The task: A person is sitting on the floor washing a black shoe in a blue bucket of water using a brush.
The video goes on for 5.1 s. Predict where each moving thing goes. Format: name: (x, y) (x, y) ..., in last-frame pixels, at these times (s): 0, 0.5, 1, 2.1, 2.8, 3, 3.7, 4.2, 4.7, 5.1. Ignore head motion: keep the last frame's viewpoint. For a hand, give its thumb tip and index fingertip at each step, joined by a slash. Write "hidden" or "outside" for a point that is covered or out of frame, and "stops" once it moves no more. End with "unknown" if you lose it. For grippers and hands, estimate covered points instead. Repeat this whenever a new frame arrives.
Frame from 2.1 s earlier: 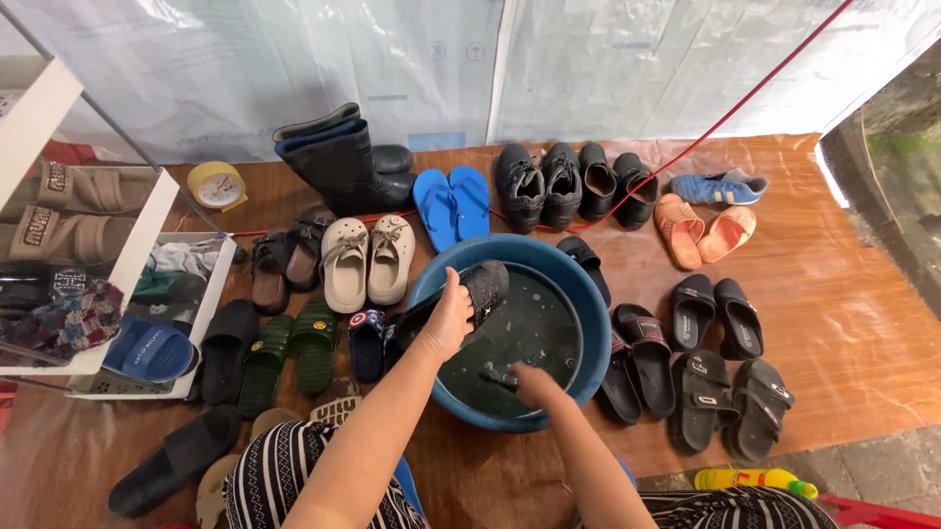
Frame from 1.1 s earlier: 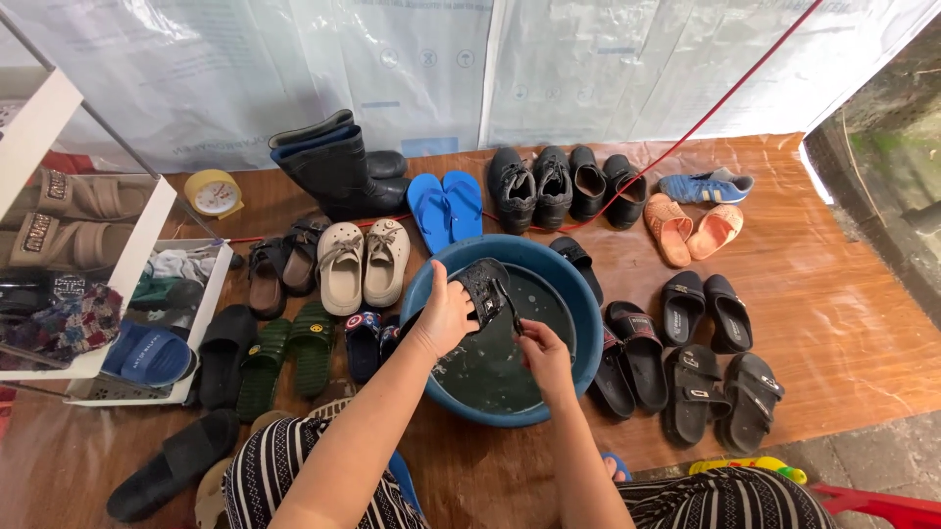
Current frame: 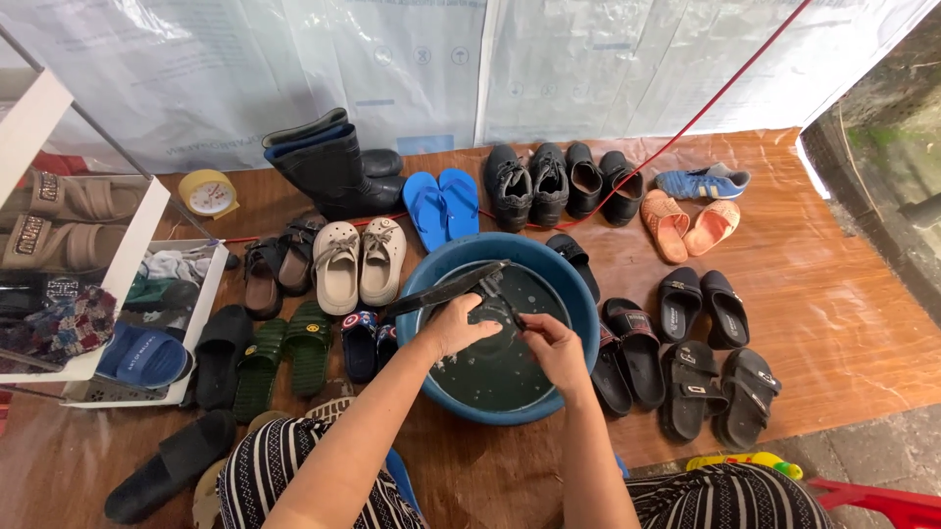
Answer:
black slide sandal: (453, 288) (451, 287) (450, 283) (508, 268) (512, 254) (516, 262) (486, 267) stops
thin dark brush: (512, 312) (527, 307) (535, 307) hidden (608, 305) (588, 310) (547, 282) (559, 284) (548, 294) (551, 288)
left hand: (505, 323)/(486, 300) (490, 314)/(471, 325) (483, 313)/(464, 323) (520, 301)/(510, 288) (548, 294)/(528, 300) (547, 308)/(514, 310) (520, 292)/(493, 307) (523, 283)/(505, 287) (503, 283)/(497, 283) (507, 283)/(507, 280)
right hand: (527, 334)/(522, 317) (543, 334)/(535, 316) (556, 335)/(548, 318) (578, 333)/(582, 342) (638, 329)/(627, 307) (612, 327)/(598, 306) (574, 299)/(560, 282) (574, 313)/(568, 290) (556, 318)/(555, 293) (556, 314)/(556, 289)

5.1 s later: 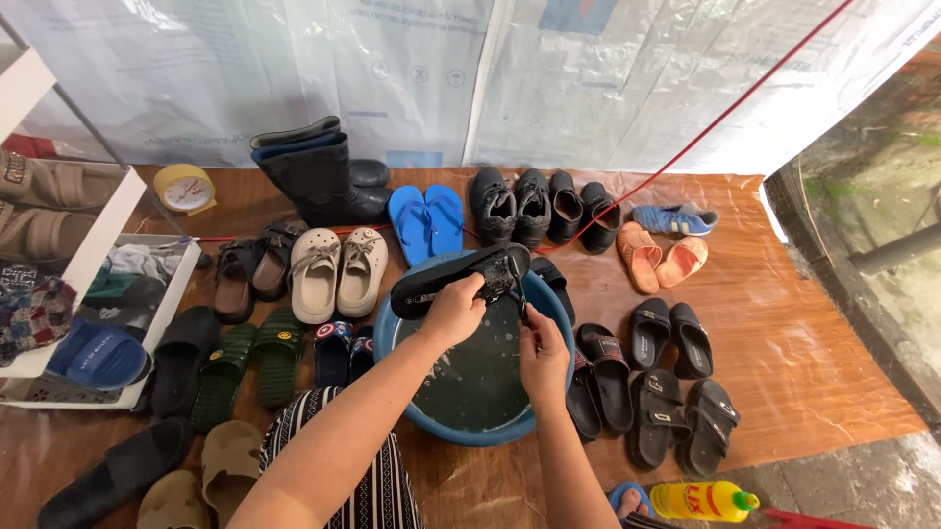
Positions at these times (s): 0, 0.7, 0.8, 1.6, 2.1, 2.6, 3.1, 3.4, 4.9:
black slide sandal: (466, 282) (473, 288) (473, 287) (469, 290) (509, 322) (481, 311) (476, 312) (483, 317) (463, 303)
thin dark brush: (522, 304) (512, 315) (506, 320) (526, 324) (484, 334) (465, 321) (460, 323) (471, 327) (468, 314)
yellow dish soap bottle: (703, 500) (703, 500) (703, 500) (703, 500) (703, 500) (703, 500) (706, 494) (701, 402) (569, 229)
left hand: (480, 298)/(480, 295) (483, 298)/(468, 293) (482, 296)/(467, 292) (486, 281)/(470, 287) (502, 310)/(486, 318) (481, 297)/(469, 301) (477, 300)/(464, 304) (487, 302)/(477, 307) (488, 306)/(462, 297)
right hand: (524, 330)/(527, 306) (519, 339)/(516, 317) (518, 341)/(514, 319) (526, 352)/(529, 323) (558, 360)/(559, 347) (686, 487)/outside (688, 473)/(735, 505) (680, 402)/(720, 389) (577, 252)/(531, 233)

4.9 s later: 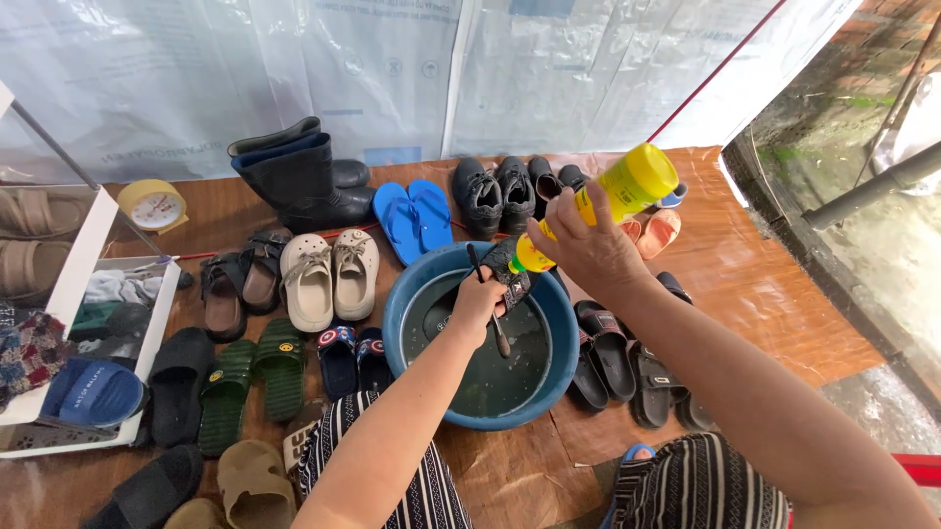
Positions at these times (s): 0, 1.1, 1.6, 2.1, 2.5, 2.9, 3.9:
black slide sandal: (482, 289) (481, 276) (481, 273) (483, 270) (490, 269) (471, 242) (447, 266)
thin dark brush: (488, 300) (471, 308) (464, 293) (474, 293) (480, 291) (554, 249) (519, 298)
yellow dish soap bottle: (595, 206) (719, 382) (695, 452) (727, 447) stops
left hand: (505, 290)/(481, 283) (480, 279)/(462, 282) (477, 277)/(454, 281) (484, 268)/(458, 274) (489, 270)/(472, 263) (443, 215)/(466, 229) (439, 310)/(462, 268)
right hand: (596, 227)/(553, 214) (696, 385)/(736, 377) (675, 448)/(712, 459) (636, 409)/(636, 390) (503, 352)/(499, 289) (542, 295)/(550, 271) (528, 319)/(525, 306)

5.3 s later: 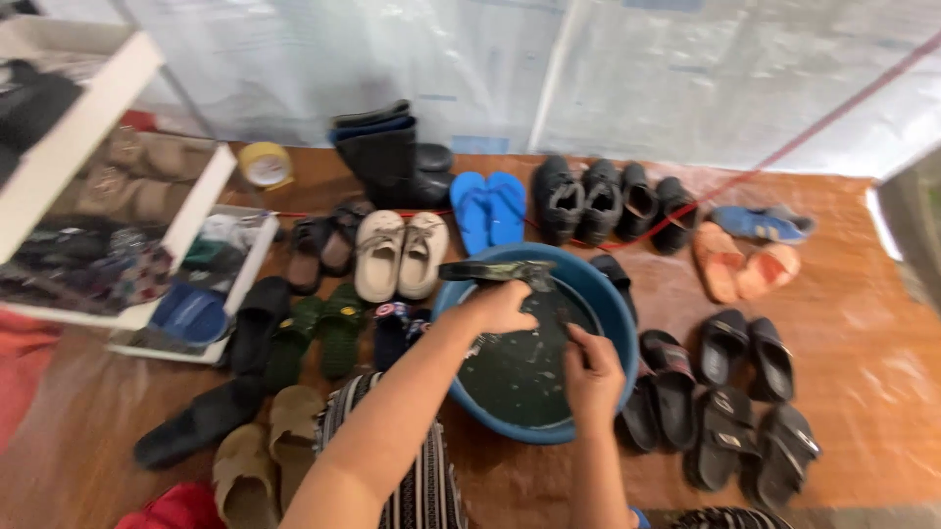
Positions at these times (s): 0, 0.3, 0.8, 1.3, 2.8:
black slide sandal: (497, 273) (499, 271) (500, 272) (517, 288) (518, 281)
left hand: (537, 318)/(520, 311) (539, 325)/(525, 307) (555, 324)/(533, 312) (543, 256)/(553, 276) (477, 230)/(547, 246)

